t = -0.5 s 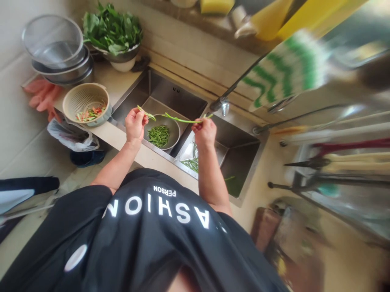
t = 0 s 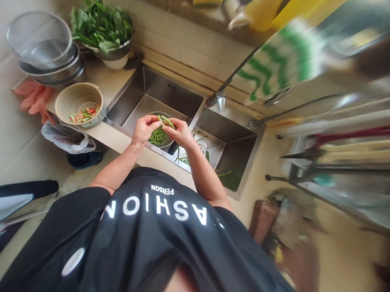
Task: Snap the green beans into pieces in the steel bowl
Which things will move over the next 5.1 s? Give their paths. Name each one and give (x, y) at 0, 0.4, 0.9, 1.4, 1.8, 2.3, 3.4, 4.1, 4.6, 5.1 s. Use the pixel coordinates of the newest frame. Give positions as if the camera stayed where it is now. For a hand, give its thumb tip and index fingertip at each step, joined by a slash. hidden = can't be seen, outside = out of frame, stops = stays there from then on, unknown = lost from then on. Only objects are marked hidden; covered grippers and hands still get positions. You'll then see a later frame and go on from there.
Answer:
long green bean: (166, 122) (165, 121) (165, 122) (163, 122) (161, 117) (159, 118) (164, 121) (172, 120) (186, 114) (166, 119)
left hand: (162, 122)/(160, 121) (165, 126)/(164, 124) (156, 124)/(158, 125) (160, 112)/(155, 112) (164, 123)/(161, 122) (163, 124)/(161, 124) (164, 127)/(162, 126) (162, 122)/(157, 123) (152, 119)/(147, 118) (164, 126)/(165, 124)
right hand: (162, 125)/(164, 127) (166, 126)/(170, 132) (163, 121)/(167, 127) (167, 127)/(165, 130) (166, 124)/(165, 124) (163, 125)/(161, 128) (166, 125)/(164, 129) (173, 114)/(170, 121) (189, 116)/(190, 116) (165, 126)/(163, 130)

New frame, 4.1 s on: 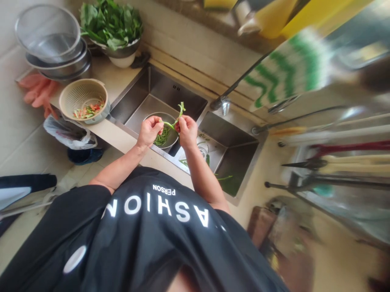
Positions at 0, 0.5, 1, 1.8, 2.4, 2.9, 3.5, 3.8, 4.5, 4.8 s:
long green bean: (177, 121) (190, 116) (170, 120) (182, 118) (181, 113) (173, 119) (172, 120) (172, 119) (173, 121) (171, 122)
left hand: (166, 122)/(161, 123) (157, 119)/(152, 118) (168, 126)/(169, 124) (160, 123)/(163, 123) (178, 128)/(175, 124) (171, 130)/(167, 125) (171, 127)/(169, 125) (169, 128)/(169, 125) (172, 131)/(169, 128) (171, 131)/(169, 129)
right hand: (178, 115)/(174, 122) (193, 117)/(194, 118) (169, 126)/(167, 130) (180, 120)/(176, 119) (173, 118)/(172, 118) (171, 127)/(169, 129) stops

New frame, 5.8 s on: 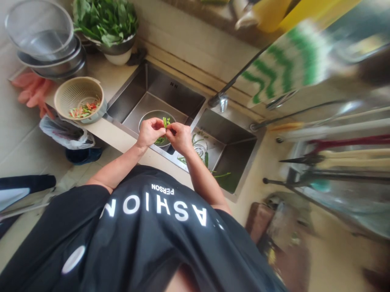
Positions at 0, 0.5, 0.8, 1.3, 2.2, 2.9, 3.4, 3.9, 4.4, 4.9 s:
long green bean: (166, 122) (166, 123) (167, 123) (168, 125) (176, 117) (170, 121) (165, 124) (172, 122) (181, 121) (191, 119)
left hand: (166, 130)/(164, 126) (168, 127)/(165, 125) (168, 129)/(165, 127) (167, 127)/(164, 127) (169, 125)/(170, 125) (158, 124)/(158, 127) (160, 123)/(162, 117) unknown
right hand: (167, 131)/(166, 134) (169, 131)/(167, 134) (166, 130)/(164, 132) (167, 125)/(167, 129) (173, 122)/(173, 123) (169, 126)/(165, 127) (165, 130)/(166, 131) unknown

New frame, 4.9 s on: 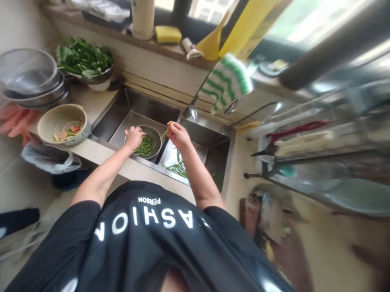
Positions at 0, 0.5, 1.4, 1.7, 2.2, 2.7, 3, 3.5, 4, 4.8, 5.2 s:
long green bean: (167, 131) (156, 132) (147, 137) hidden hidden hidden hidden hidden hidden hidden hidden
long green bean: hidden hidden hidden hidden hidden hidden (192, 142) (159, 141) (145, 134) (144, 130) (145, 137)
left hand: (143, 135)/(145, 137) (154, 136)/(155, 133) (141, 134)/(142, 135) (139, 138)/(140, 135) (145, 136)/(144, 136) (138, 137)/(137, 136) (156, 137)/(153, 137) (159, 134)/(155, 131) (146, 137)/(142, 130) (145, 133)/(140, 126) (144, 134)/(139, 128)
right hand: (168, 122)/(167, 125) (158, 128)/(159, 130) (149, 140)/(148, 134) (175, 134)/(174, 130) unknown

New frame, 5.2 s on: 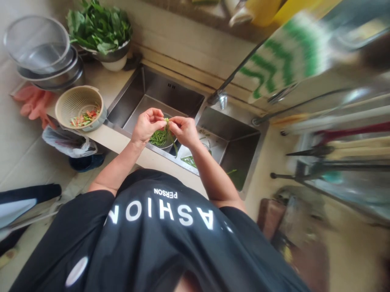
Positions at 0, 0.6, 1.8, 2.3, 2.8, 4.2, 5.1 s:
long green bean: (168, 127) (167, 121) (166, 123) (177, 125) hidden (186, 121) (190, 117)
left hand: (167, 124)/(161, 116) (169, 126)/(161, 117) (171, 125)/(165, 122) (160, 121)/(156, 120) (163, 120)/(160, 117) (169, 127)/(170, 123) (170, 126)/(171, 127)

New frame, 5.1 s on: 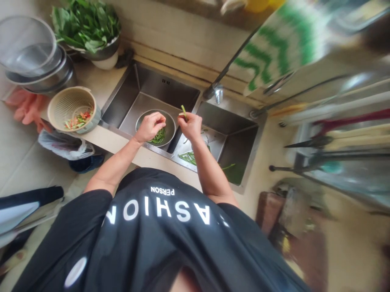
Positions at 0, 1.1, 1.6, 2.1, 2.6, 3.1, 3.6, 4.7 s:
long green bean: (184, 114) hidden (163, 111) (160, 114) (149, 123) (149, 120) (144, 123) (146, 127)
bunch of green beans: (190, 158) (190, 158) (190, 158) (190, 158) (190, 158) (205, 150) (213, 148) (210, 146)
left hand: (164, 124)/(165, 125) (66, 136)/(69, 135) unknown

